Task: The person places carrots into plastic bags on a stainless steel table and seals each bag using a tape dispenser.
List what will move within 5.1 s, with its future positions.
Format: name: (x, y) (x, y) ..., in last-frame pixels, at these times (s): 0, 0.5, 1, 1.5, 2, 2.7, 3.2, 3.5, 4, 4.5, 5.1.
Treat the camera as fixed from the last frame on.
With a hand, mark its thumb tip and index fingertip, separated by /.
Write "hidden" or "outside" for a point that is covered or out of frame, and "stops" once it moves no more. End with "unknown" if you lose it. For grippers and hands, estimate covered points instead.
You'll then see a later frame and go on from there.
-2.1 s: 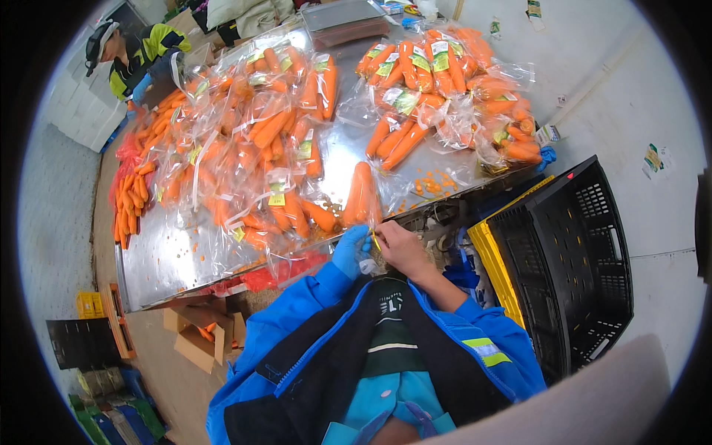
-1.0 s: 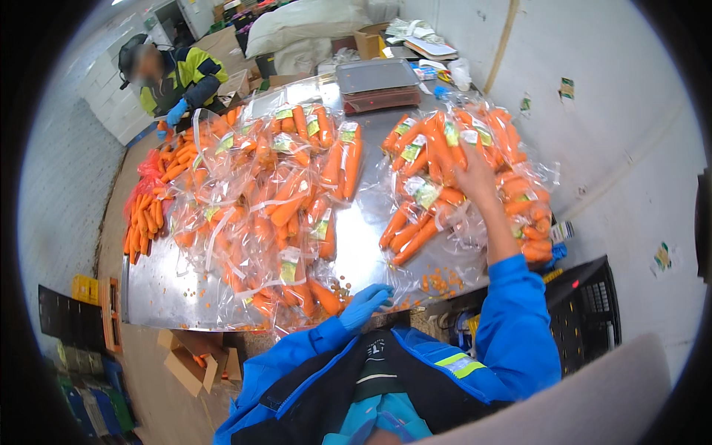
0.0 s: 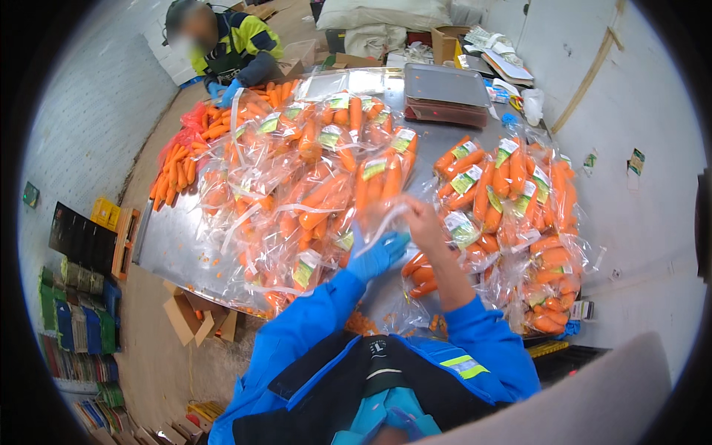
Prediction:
clear bag of carrots: (377, 186) (400, 260) (384, 303) (356, 300) (361, 311) (361, 308) (363, 312) (365, 311) (365, 312) stops
left hand: (374, 220)/(401, 227) (378, 279)/(398, 295) (345, 312)/(343, 310) (345, 329)/(355, 341) (343, 341)/(349, 348) (344, 345)/(332, 336) (347, 347)/(351, 346) (349, 350)/(352, 347) (348, 335)/(352, 342) (357, 341)/(359, 339) (354, 342)/(356, 343)
right hand: (399, 212)/(387, 208) (405, 274)/(384, 267) (391, 313)/(384, 305) (440, 323)/(441, 323) (440, 312)/(441, 311) (337, 342)/(336, 335) (359, 356)/(362, 358) (355, 355)/(353, 358) (358, 357)/(364, 356) (362, 359)/(365, 358) (355, 358)/(362, 357)

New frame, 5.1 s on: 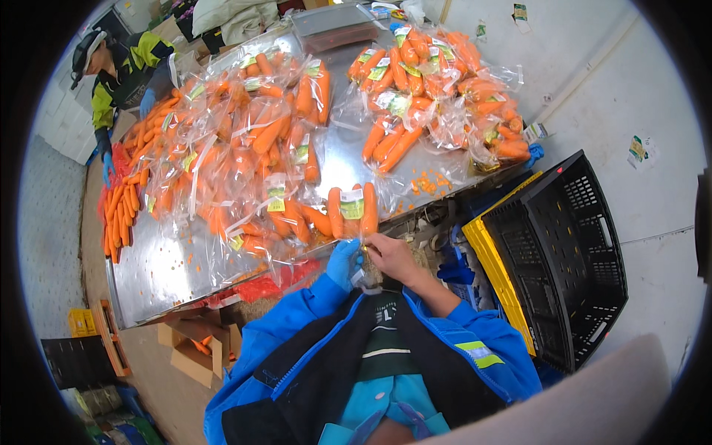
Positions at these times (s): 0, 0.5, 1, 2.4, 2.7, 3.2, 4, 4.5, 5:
clear bag of carrots: (353, 209) (429, 94) (457, 56) stops
clear bag of carrots: (313, 92) (313, 92) (314, 92) (354, 187) (337, 205) (346, 204) (353, 211) stops
left hand: (356, 239)/(358, 241) (396, 176)/(396, 160) (310, 153)/(310, 146) (341, 222)/(355, 237) (336, 242)/(352, 247) (348, 258)/(334, 252) (352, 251)/(353, 251) (350, 245)/(353, 246) (360, 241)/(360, 241)
right hand: (366, 244)/(372, 244) (453, 108)/(444, 105) (344, 131)/(340, 147) (396, 203)/(400, 204) (404, 199)/(404, 198) (345, 247)/(348, 245) (366, 254)/(365, 260) (368, 253)/(373, 250) (378, 250)/(380, 245)

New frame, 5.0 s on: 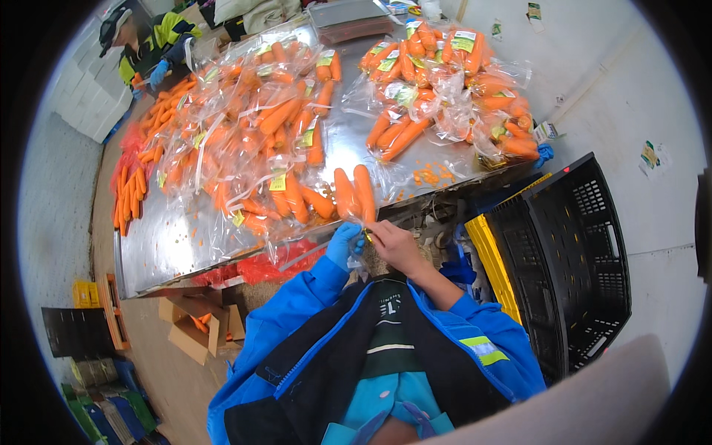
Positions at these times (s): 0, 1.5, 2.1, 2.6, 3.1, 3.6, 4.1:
clear bag of carrots: (355, 194) (444, 28) stops
clear bag of carrots: (327, 67) (327, 67) (339, 108) (369, 165) (341, 186) (345, 196) (344, 189)
left hand: (356, 226)/(356, 226) (366, 175)/(372, 177) (326, 121)/(360, 117) (366, 198)/(387, 203) (351, 212)/(361, 225) (349, 231)/(351, 235) (343, 236)/(339, 233)
right hand: (371, 235)/(374, 229) (367, 76)/(364, 61) (358, 113)/(358, 118) (370, 154)/(347, 155) (401, 187)/(400, 183) (408, 182)/(412, 181) (341, 228)/(340, 224)

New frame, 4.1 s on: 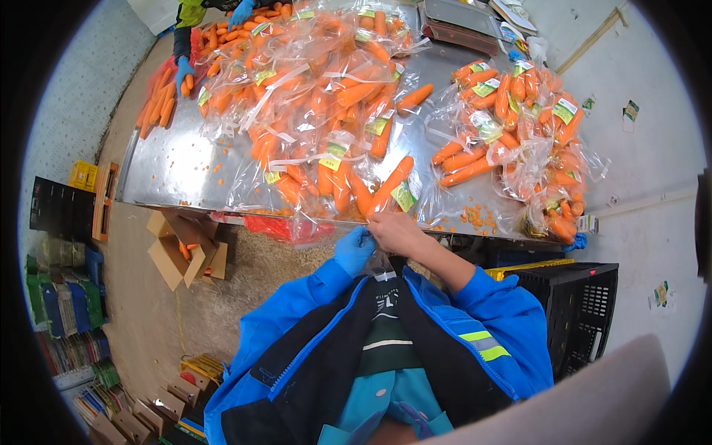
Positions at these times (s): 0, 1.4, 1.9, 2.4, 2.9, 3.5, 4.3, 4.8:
clear bag of carrots: (390, 190) (400, 201) (403, 202) (404, 203) (404, 203) (407, 209) (449, 61) (449, 61)
loose carrot: (414, 98) (414, 98) (414, 98) (414, 98) (414, 98) (414, 98) (414, 98) (419, 119)
loose carrot: (360, 192) (360, 192) (360, 192) (360, 192) (360, 192) (360, 192) (360, 192) (367, 209)
left hand: (374, 239)/(370, 233) (386, 229)/(388, 235) (392, 240)/(394, 242) (393, 236)/(395, 240) (394, 233)/(395, 238) (415, 244)/(416, 243) (355, 196)/(364, 179) (362, 211)/(377, 194)
right hand: (377, 233)/(377, 229) (399, 250)/(403, 246) (403, 244)/(406, 248) (407, 253)/(405, 245) (411, 238)/(409, 244) (427, 225)/(413, 234) (440, 92)/(436, 83) (427, 143)/(428, 137)

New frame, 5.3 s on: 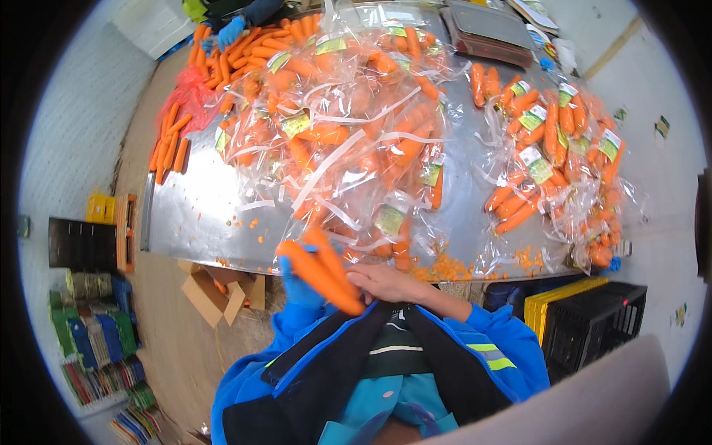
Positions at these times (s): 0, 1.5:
left hand: (281, 259)/(311, 248) (370, 119)/(372, 95)
right hand: (354, 276)/(356, 277) (460, 226)/(450, 223)

